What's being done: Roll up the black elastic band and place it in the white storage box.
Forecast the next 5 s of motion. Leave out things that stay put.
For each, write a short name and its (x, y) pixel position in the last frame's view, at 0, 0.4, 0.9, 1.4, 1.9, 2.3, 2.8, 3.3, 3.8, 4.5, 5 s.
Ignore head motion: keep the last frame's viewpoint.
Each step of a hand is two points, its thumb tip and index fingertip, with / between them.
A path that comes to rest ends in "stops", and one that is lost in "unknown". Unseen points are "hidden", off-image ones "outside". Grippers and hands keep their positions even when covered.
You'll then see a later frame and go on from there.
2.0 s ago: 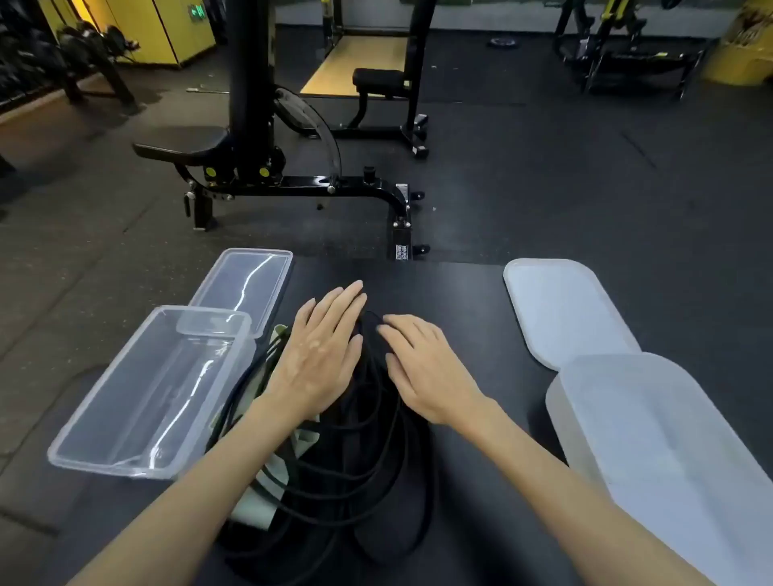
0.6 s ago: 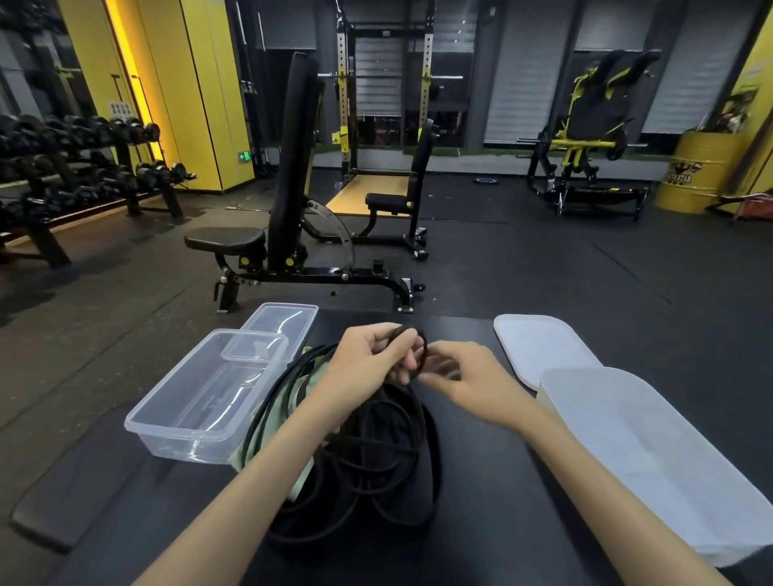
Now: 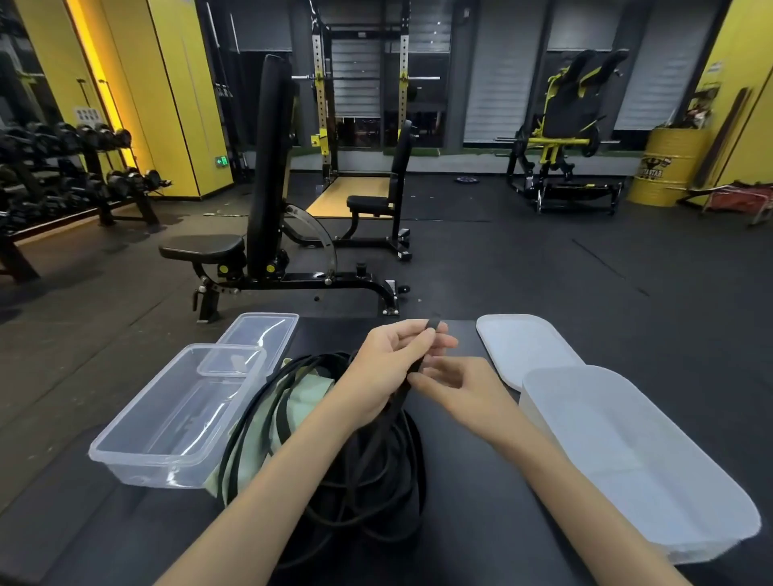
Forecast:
black elastic band: (393, 411) (429, 406) (435, 397) (464, 376) (449, 363) (467, 357) (470, 334) (468, 331) (433, 340) (403, 417) (407, 383)
left hand: (432, 332)/(446, 331) (436, 340)/(452, 346) (452, 336)/(460, 332) (475, 340)/(458, 302) (465, 311)/(474, 347) (482, 321)/(483, 354) (473, 322)/(490, 353) (470, 336)/(485, 369) (431, 341)/(444, 375) (416, 350)/(420, 383) (414, 331)/(418, 349)
right hand: (407, 376)/(409, 378) (440, 350)/(435, 364) (450, 326)/(428, 344) (467, 344)/(455, 335) (487, 286)/(485, 285) (473, 319)/(470, 331) (486, 272)/(469, 294) (482, 265)/(467, 277) (440, 266)/(424, 288) (386, 327)/(377, 346) (379, 295)/(368, 301)

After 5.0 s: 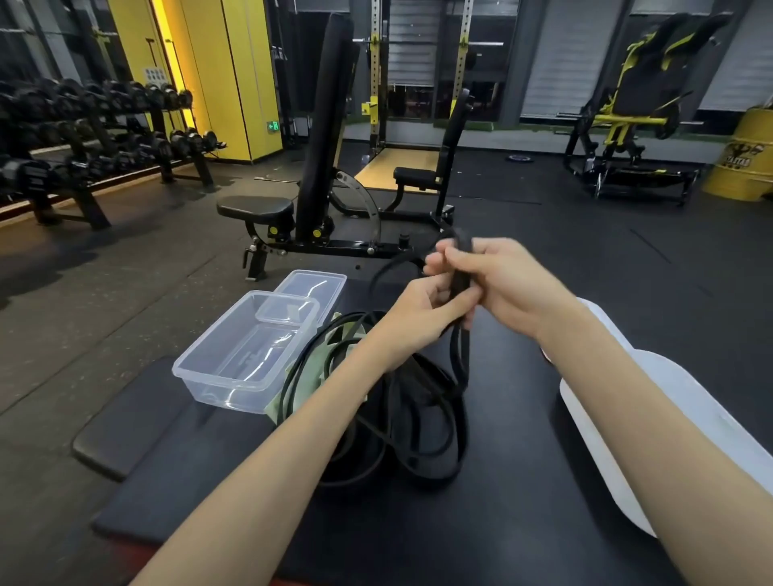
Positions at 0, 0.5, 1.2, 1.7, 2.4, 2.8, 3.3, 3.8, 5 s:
black elastic band: (460, 338) (462, 326) (489, 336) (483, 340) (511, 359) (511, 365) (509, 376) (502, 367) (529, 364)
left hand: (473, 289)/(475, 306) (487, 241)/(497, 273) (516, 250)/(523, 276) (529, 261)/(536, 289) (571, 303)/(566, 323) (543, 304)/(555, 323) (531, 297)/(548, 323) (522, 282)/(555, 295) (539, 298)/(534, 335)
right hand: (443, 251)/(431, 256) (530, 150)/(485, 188) (543, 158)/(489, 203) (511, 207)/(498, 217) (540, 236)/(526, 245) (533, 267)/(515, 276) (533, 289)/(534, 321) (514, 344)/(504, 353) (541, 379)/(523, 377)

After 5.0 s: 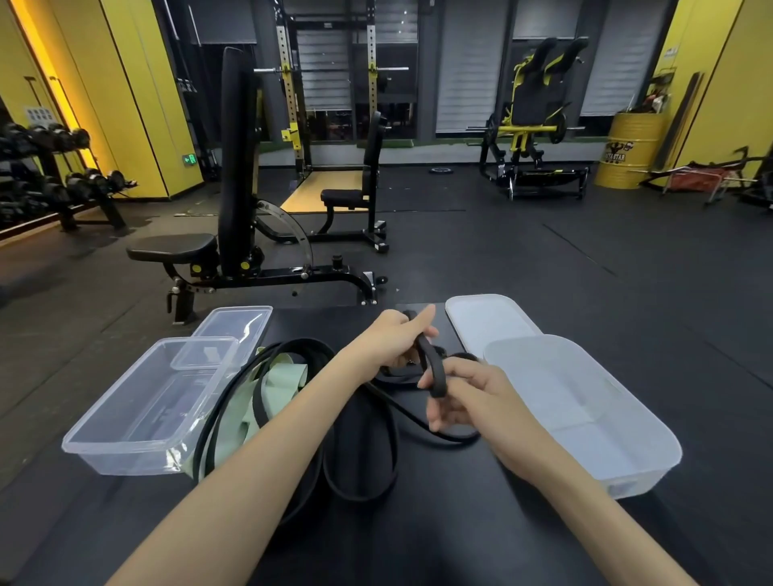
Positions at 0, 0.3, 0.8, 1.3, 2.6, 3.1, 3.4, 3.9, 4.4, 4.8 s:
black elastic band: (432, 369) (428, 365) (432, 355) (426, 353) (414, 340) (415, 347) (416, 342) (403, 332) (401, 329) (395, 320)
left hand: (436, 304)/(439, 339) (425, 323)/(402, 370) (444, 307)/(458, 328) (428, 305)/(451, 329) (410, 271)/(419, 292) (408, 288)/(418, 302) (404, 293)/(418, 305) (394, 278)/(408, 289) (404, 272)/(417, 287) (404, 267)/(416, 279)
right hand: (440, 382)/(422, 383) (444, 317)/(428, 315) (429, 225)/(418, 226) (432, 201)/(427, 208) (407, 260)/(391, 277) (398, 256)/(392, 261) (394, 275)/(387, 280) (388, 276)/(384, 287) (391, 267)/(383, 275) (393, 263)/(385, 270)

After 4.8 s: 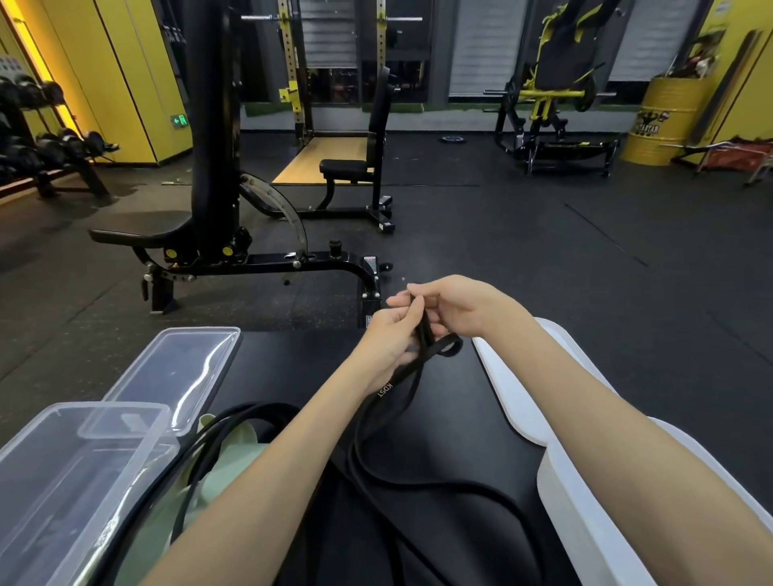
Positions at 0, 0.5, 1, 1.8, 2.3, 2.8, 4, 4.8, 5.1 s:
black elastic band: (408, 381) (407, 366) (414, 374) (421, 381) (404, 410) (417, 405) (430, 437) (436, 451) (427, 506)
left hand: (423, 299)/(441, 319) (432, 307)/(447, 319) (431, 314)/(451, 321) (427, 331)/(447, 347) (418, 327)/(431, 347) (427, 320)/(438, 338) (433, 375)/(455, 391) (442, 441)/(474, 468) (428, 449)/(462, 468)
right hand: (407, 290)/(394, 300) (406, 272)/(394, 280) (412, 264)/(397, 271) (417, 288)/(401, 287) (398, 296)/(384, 308) (400, 310)/(385, 328) (407, 357)/(397, 368) (452, 428)/(452, 461) outside

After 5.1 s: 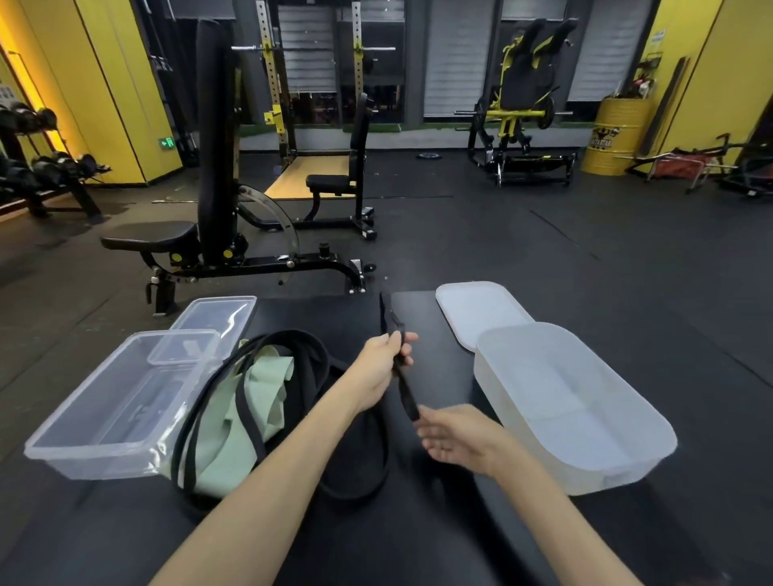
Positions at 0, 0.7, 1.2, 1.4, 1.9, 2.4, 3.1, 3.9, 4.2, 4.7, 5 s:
black elastic band: (397, 362) (394, 369) (399, 367) (400, 368) (408, 381) (408, 380) (400, 394) (388, 411) (389, 414) (392, 420) (392, 408)
left hand: (397, 333)/(418, 340) (394, 349)/(415, 358) (394, 346)/(416, 350) (391, 349)/(415, 353) (413, 361)/(427, 368) (416, 394)/(430, 401) (360, 440)/(358, 420) (411, 491)/(405, 483) (411, 500)/(416, 487) (418, 509)/(402, 504) (412, 503)/(395, 504)
right hand: (413, 411)/(414, 427) (413, 428)/(413, 437) (412, 438)/(410, 428) (425, 430)/(415, 422) (417, 434)/(411, 434) (443, 446)/(446, 472) (410, 462)/(412, 478) (425, 495)/(412, 479) (428, 500)/(415, 500) (443, 495)/(419, 489) (407, 464)/(388, 465)

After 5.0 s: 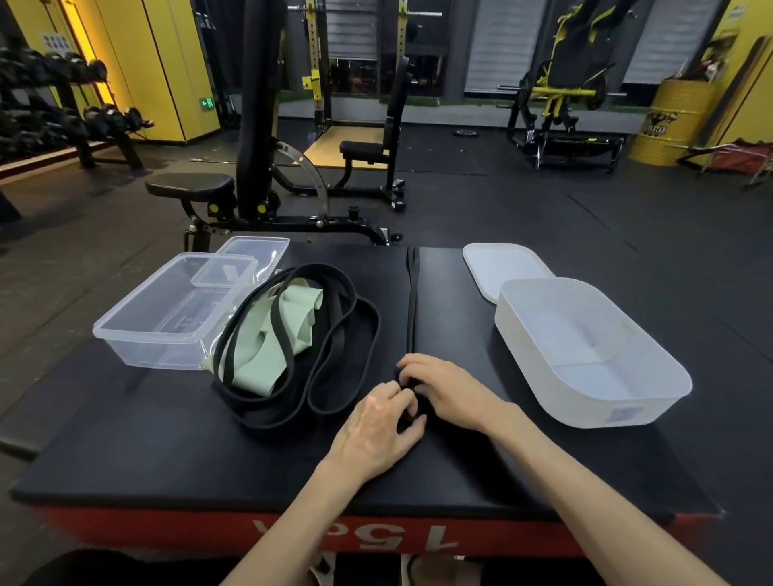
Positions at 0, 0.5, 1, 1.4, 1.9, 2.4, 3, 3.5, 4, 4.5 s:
black elastic band: (412, 332) (438, 330) (439, 340) (438, 341) (441, 342) (445, 344) (449, 348) stops
left hand: (424, 415)/(408, 413) (413, 401)/(398, 406) (421, 405)/(400, 405) (405, 412)/(416, 409) (412, 414)/(412, 367) (416, 410)/(421, 384) (423, 410)/(419, 386) (421, 413)/(414, 385) (416, 415)/(417, 389) (422, 417)/(406, 394)
right hand: (421, 385)/(404, 384) (422, 388)/(427, 388) (421, 399)/(418, 398) (418, 409)/(414, 394) (414, 416)/(405, 392) (441, 398)/(430, 391) (431, 422)/(431, 413) (434, 412)/(429, 407) (435, 414)/(425, 404) (434, 418)/(429, 409)

